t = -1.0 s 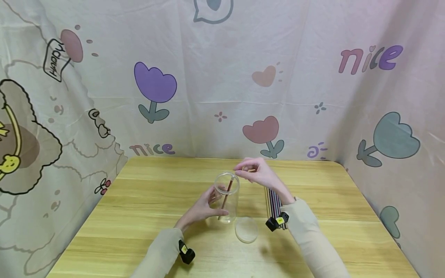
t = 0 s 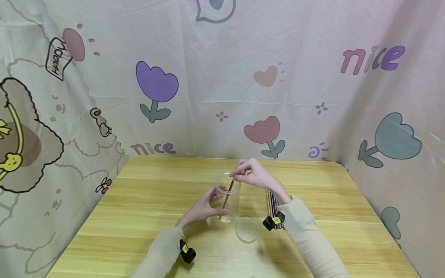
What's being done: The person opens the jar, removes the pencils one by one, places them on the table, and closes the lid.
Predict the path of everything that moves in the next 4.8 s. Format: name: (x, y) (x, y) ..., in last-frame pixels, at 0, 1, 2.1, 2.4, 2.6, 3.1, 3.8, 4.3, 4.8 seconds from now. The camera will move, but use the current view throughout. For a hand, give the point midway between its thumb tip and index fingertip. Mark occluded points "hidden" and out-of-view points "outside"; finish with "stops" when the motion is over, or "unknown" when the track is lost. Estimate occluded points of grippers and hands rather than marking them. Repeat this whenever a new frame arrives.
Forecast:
red pencil: (227, 196) (227, 196) (228, 195) (229, 196) (229, 196) (229, 196) (227, 195) (234, 187) (235, 183)
right hand: (228, 179) (226, 178) (230, 179) (232, 181) (231, 182) (233, 180) (226, 181) (233, 161) (239, 155)

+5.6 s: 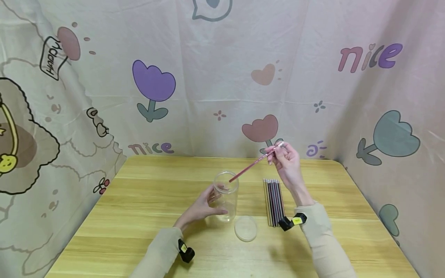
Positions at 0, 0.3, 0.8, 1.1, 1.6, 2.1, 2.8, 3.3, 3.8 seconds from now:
red pencil: (256, 163) (273, 165) (282, 179) (288, 189) (292, 196) (288, 202) (287, 203) stops
right hand: (273, 147) (286, 148) (288, 160) (287, 169) (286, 177) (282, 183) stops

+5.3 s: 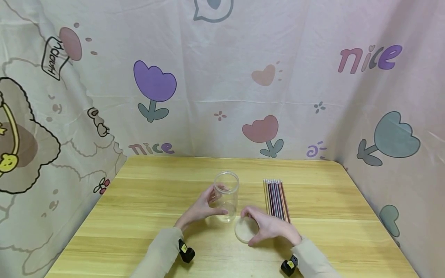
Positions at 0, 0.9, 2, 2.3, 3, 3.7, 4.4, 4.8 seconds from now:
round translucent jar lid: (246, 229) (252, 176) (228, 180) stops
right hand: (242, 234) (248, 177) (226, 179) (225, 178) (223, 179) (221, 179) (223, 179) (218, 183)

